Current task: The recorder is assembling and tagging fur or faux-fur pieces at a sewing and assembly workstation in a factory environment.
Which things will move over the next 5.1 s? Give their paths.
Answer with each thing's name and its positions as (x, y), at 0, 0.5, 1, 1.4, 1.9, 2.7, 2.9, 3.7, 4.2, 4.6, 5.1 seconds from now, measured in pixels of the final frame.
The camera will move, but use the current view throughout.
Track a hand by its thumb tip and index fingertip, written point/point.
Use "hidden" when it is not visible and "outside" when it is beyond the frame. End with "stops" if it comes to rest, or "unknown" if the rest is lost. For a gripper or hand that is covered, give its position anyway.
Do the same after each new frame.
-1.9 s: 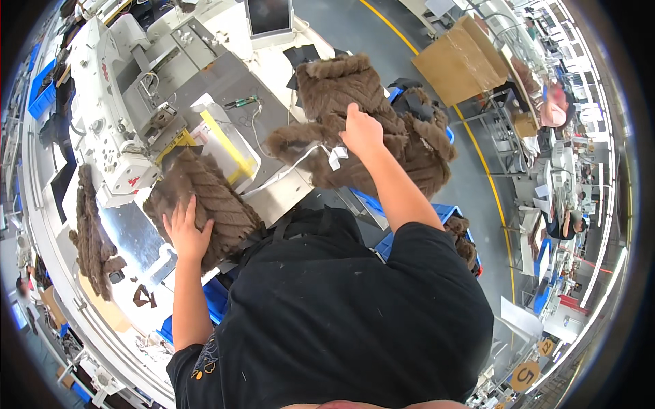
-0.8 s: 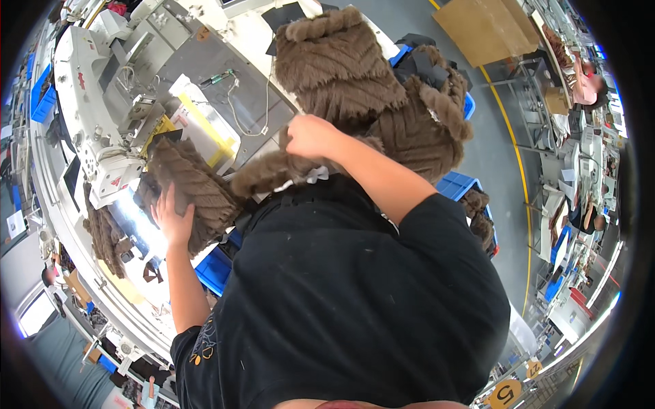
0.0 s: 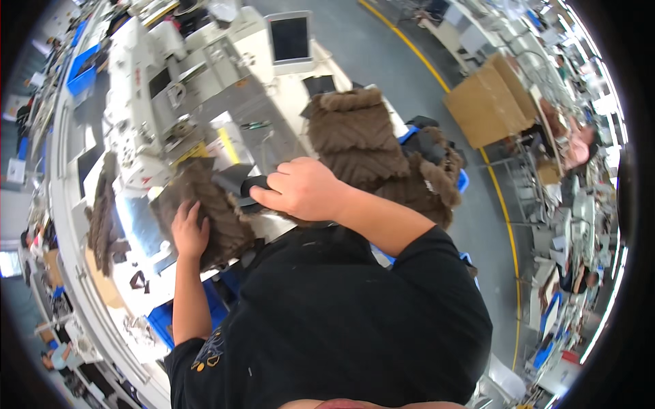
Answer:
brown fur bag panel with handle: (281, 204) (350, 123) (339, 116) (341, 119) (340, 117) (301, 63) (253, 71) (206, 183) (198, 221) (212, 197) (201, 207)
left hand: (205, 220)/(197, 203) (206, 219)/(199, 202) (205, 224)/(198, 208) (205, 223)/(199, 206) (204, 220)/(199, 204) (208, 219)/(201, 203) (210, 216)/(202, 201) (218, 214)/(202, 193) (222, 224)/(213, 200) (227, 216)/(218, 193) (198, 230)/(188, 206)
right hand: (277, 198)/(263, 192) (366, 76)/(365, 66) (370, 88)/(371, 86) (362, 94)/(367, 91) (357, 101)/(374, 108) (316, 37)/(313, 37) (278, 32)/(269, 29) (191, 153)/(193, 157) (166, 212)/(168, 211) (240, 153)/(240, 146) (233, 199)/(235, 188)

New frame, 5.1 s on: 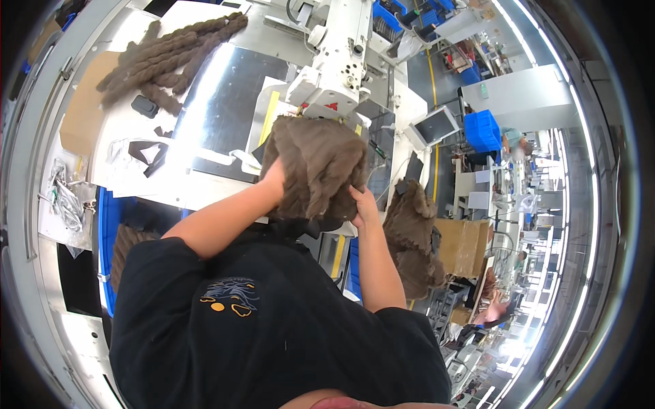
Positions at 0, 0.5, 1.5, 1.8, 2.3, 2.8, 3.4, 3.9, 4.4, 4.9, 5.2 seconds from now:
brown fur bag panel with handle: (317, 166) (315, 168) (307, 165) (303, 167) (310, 157) (300, 160) stops
brown fur bag panel with handle and black tabs: (411, 217) (411, 217) (411, 217) (411, 217) (411, 217) (421, 220) (405, 218) (412, 219) (418, 228) (410, 217) (409, 215)
left hand: (317, 185)/(327, 159) (294, 154)/(292, 154) (284, 168)/(281, 163) (286, 167)/(272, 145) (305, 199)/(309, 155) (303, 190)/(299, 160) (293, 184)/(288, 155) (291, 184)/(286, 156) (298, 185)/(294, 151) (301, 186)/(296, 151) (308, 192)/(301, 157)
right hand: (349, 186)/(346, 178) (332, 181)/(338, 168) (302, 171)/(320, 146) (296, 172)/(315, 150) (311, 174)/(311, 153) (400, 193)/(415, 192) (408, 203)/(410, 205) (421, 207)/(420, 212) (430, 214)/(432, 207) (416, 192)/(419, 193) (418, 198)/(420, 199)

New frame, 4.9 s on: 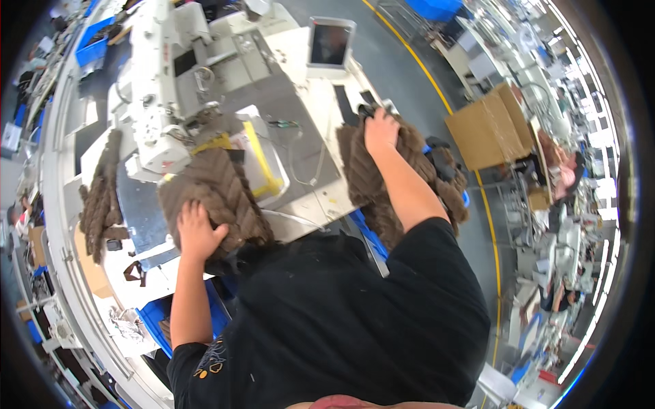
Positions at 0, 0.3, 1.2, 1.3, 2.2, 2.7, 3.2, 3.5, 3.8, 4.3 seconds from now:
brown fur bag panel with handle and black tabs: (384, 158) (387, 153) (384, 151) (383, 153) (382, 159) (380, 162) (384, 158) (381, 154) (388, 157) (418, 154)
right hand: (374, 125)/(380, 122) (386, 127)/(392, 125) (381, 120)/(388, 113) (382, 118)/(389, 114) (389, 131)/(390, 129) (376, 142)/(377, 140) (370, 140)/(370, 140) (367, 141)/(367, 138) (374, 139)/(375, 138) (424, 131)/(437, 124)

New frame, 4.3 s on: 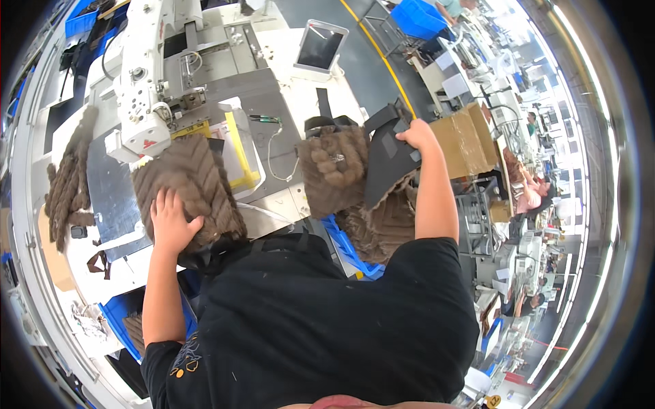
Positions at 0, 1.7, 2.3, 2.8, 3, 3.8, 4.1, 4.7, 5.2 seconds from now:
brown fur bag panel with handle and black tabs: (389, 158) (247, 178) (183, 199) (197, 191) (205, 190) (185, 197) (188, 193) (199, 193) (200, 193)
left hand: (198, 219)/(177, 194) (220, 212)/(197, 181) unknown
right hand: (397, 138)/(410, 132) (224, 141)/(211, 103) (192, 201)/(188, 177) (224, 232)/(205, 215) (222, 241)/(211, 222) (178, 209)/(172, 176) (185, 215)/(188, 181) (173, 212)/(169, 188) (203, 165)/(217, 158)

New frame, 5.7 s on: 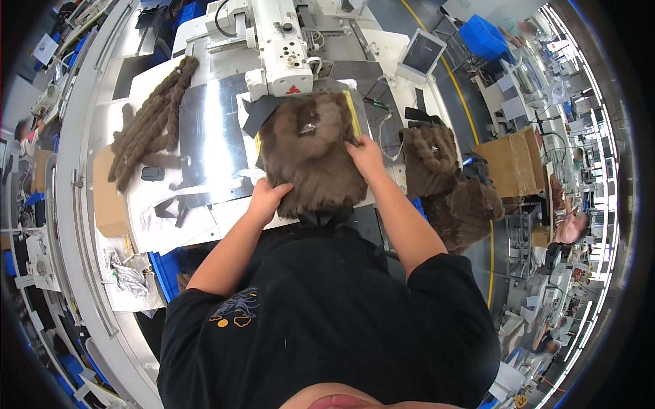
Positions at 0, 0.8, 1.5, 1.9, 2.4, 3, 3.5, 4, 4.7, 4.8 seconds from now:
brown fur bag panel with handle and metal logo: (430, 160) (430, 160) (430, 160) (430, 160) (434, 158) (439, 152) (448, 149) (454, 152) (445, 152) (443, 155)
long white strip: hidden (381, 186) (384, 143) (400, 118) (388, 135) stops
left hand: (290, 184)/(292, 177) (323, 175)/(314, 131) (320, 173)/(305, 152) (316, 175)/(301, 151) (312, 173)/(298, 149) (310, 172)/(295, 149) (308, 172)/(294, 149) (303, 171)/(289, 148) (311, 174)/(296, 151) (312, 174)/(295, 151)
right hand: (346, 143)/(351, 143) (325, 157)/(328, 139) (363, 123)/(368, 127) (417, 92)/(418, 92) (425, 154)/(430, 153) (433, 141)/(438, 141) (438, 140)/(444, 142) (432, 142)/(435, 138) (447, 134)/(442, 127) (437, 134)/(430, 125)

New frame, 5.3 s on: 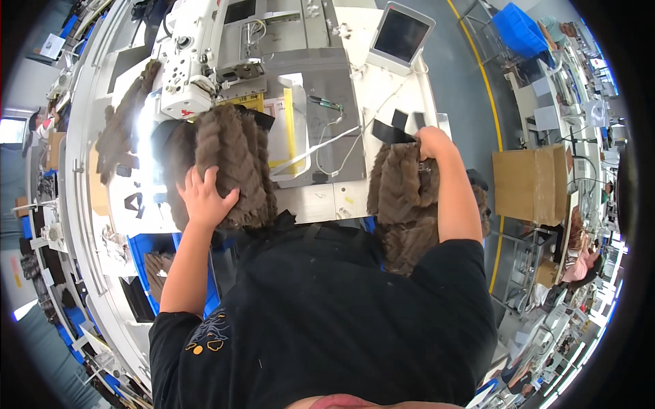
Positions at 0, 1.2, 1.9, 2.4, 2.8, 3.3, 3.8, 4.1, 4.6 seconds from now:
brown fur bag panel with handle and metal logo: (404, 182) (164, 117) (190, 179) (202, 176) (194, 181) (208, 173) (220, 157) stops
left hand: (232, 192)/(213, 169) (231, 195)/(230, 176) (169, 185)/(189, 167) (175, 171)/(188, 165) (187, 177)/(195, 167) (189, 185)/(173, 155) (200, 181)/(205, 160) (205, 177)/(204, 156) (197, 172)/(194, 150)
right hand: (427, 156)/(420, 142) (244, 139)/(245, 122) (208, 210)/(217, 195) (210, 224)/(214, 225) (175, 189)/(175, 160) (208, 163)/(209, 142) (208, 166)/(214, 136) (271, 171)/(290, 154) (446, 262)/(444, 262)

